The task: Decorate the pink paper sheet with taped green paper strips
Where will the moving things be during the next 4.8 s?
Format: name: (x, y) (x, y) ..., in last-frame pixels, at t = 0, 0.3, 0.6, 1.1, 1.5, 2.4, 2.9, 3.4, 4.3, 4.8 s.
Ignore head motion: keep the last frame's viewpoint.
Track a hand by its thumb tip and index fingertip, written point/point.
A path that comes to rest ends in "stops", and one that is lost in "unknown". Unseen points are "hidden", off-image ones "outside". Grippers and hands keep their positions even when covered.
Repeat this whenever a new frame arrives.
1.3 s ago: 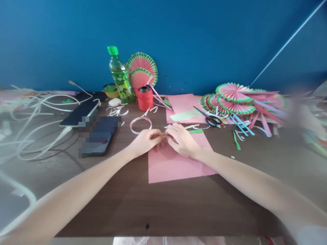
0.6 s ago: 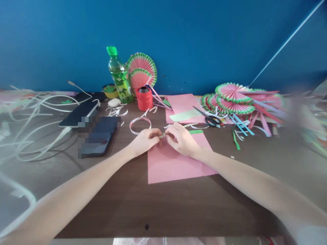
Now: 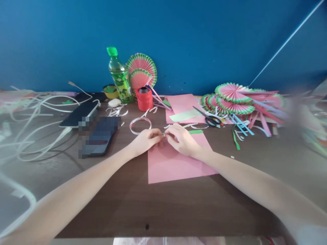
thin light green paper strip: (163, 135) (165, 134) (174, 132) (175, 132) (172, 133) (167, 139) (170, 137) (166, 139) stops
left hand: (164, 137)/(163, 142) (161, 137)/(161, 141) (159, 137)/(160, 140) (159, 138)/(160, 141) (158, 140)/(160, 142) (167, 143)/(166, 147) stops
right hand: (169, 136)/(168, 140) (171, 130)/(171, 134) (185, 115)/(184, 120) (198, 113)/(191, 115) (174, 136)/(172, 137) (169, 142)/(171, 145) (173, 130)/(172, 134) (168, 140)/(171, 145) (168, 143)/(171, 144) (170, 142)/(170, 145)

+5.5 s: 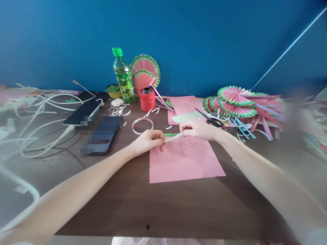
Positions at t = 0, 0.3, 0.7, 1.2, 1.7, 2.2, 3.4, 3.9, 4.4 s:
thin light green paper strip: (173, 139) (178, 140) (179, 141) (170, 143) (162, 148) (150, 150) stops
white tape backing strip: (178, 135) (195, 130) (205, 133) stops
left hand: (164, 143)/(164, 145) (163, 141)/(162, 144) (165, 138)/(162, 143) (163, 139)/(162, 150) (165, 136)/(170, 149) (167, 144)/(165, 150) (167, 145)/(167, 150) stops
right hand: (183, 135)/(186, 138) (200, 127)/(206, 131) (199, 124)/(197, 125) (191, 139)/(192, 141) (178, 145)/(178, 150) (174, 131)/(175, 134) (171, 143)/(173, 145) stops

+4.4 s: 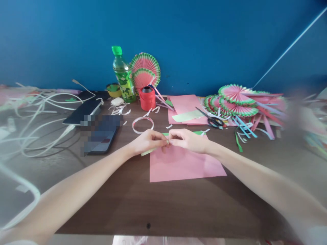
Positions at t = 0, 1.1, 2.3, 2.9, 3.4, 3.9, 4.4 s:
thin light green paper strip: (150, 151) (150, 151) (150, 150) (152, 149) (153, 146) (153, 147) (152, 141)
white tape backing strip: (205, 131) (205, 131) (205, 131) (205, 131) (205, 131) (200, 137) (236, 131)
left hand: (168, 144)/(168, 149) (168, 145)/(167, 151) (168, 143)/(166, 147) (167, 142)/(166, 147) (166, 141)/(165, 146) (167, 142)/(166, 147) (164, 134)/(164, 138)
right hand: (171, 142)/(175, 144) (169, 142)/(175, 145) (170, 142)/(174, 145) (184, 133)/(188, 137) (213, 121)/(216, 123) (199, 141)/(205, 136) (212, 115)/(214, 119)

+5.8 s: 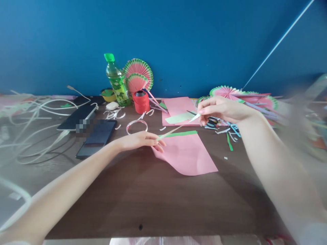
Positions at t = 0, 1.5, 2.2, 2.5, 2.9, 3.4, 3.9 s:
pink paper sheet with green edge: (184, 152) (178, 152) (177, 159) stops
thin light green paper strip: (178, 128) (185, 128) (185, 135) (182, 133) (177, 130) (170, 147) (170, 138)
left hand: (159, 142)/(165, 148) (150, 155)/(162, 142) (167, 140)/(175, 137) (172, 146)/(177, 148) (159, 143)/(157, 144) (149, 148)/(150, 148) (148, 143)/(148, 143)
right hand: (198, 114)/(202, 119) (200, 123)/(203, 128) (200, 120)/(200, 126) (200, 117)/(198, 123) (193, 120)/(196, 125) (192, 147)/(197, 148) (189, 135)/(196, 137)

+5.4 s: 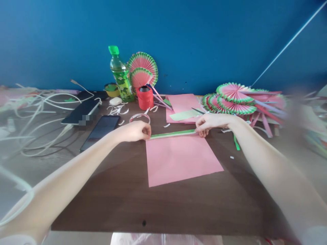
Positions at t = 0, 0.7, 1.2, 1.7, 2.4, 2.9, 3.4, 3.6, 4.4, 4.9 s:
left hand: (150, 138)/(148, 138) (150, 139)/(148, 139) (149, 139)/(145, 138) (147, 143)/(153, 142) (159, 149)/(159, 139) (168, 149)/(162, 142) (170, 148)/(170, 136) (171, 146)/(171, 136) unknown
right hand: (195, 133)/(201, 134) (194, 134)/(201, 134) (194, 133)/(201, 134) (194, 132)/(201, 134) (195, 133)/(203, 133) (194, 134)/(203, 134) (195, 134)/(203, 134) (195, 133)/(203, 134) (194, 134)/(203, 134) (199, 133)/(211, 132)

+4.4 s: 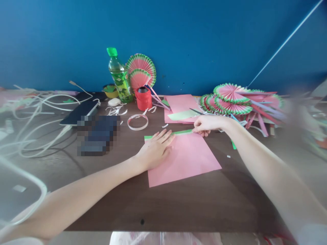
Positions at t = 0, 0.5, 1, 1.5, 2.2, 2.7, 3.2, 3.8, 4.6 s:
wide green paper piece: (166, 103) (166, 103) (166, 103) (166, 103) (166, 103) (166, 103) (168, 105) (173, 109) (164, 121)
black-handled scissors: (197, 112) (197, 112) (197, 112) (197, 112) (197, 112) (197, 112) (197, 112) (202, 114) (207, 115)
right hand: (192, 134)/(200, 134) (197, 133)/(208, 132) (190, 133)/(203, 133) (188, 137)/(201, 135) (194, 130)/(207, 130) (176, 104)/(173, 105) (164, 102)/(162, 103) (181, 81)/(182, 82) (212, 114)/(206, 112)

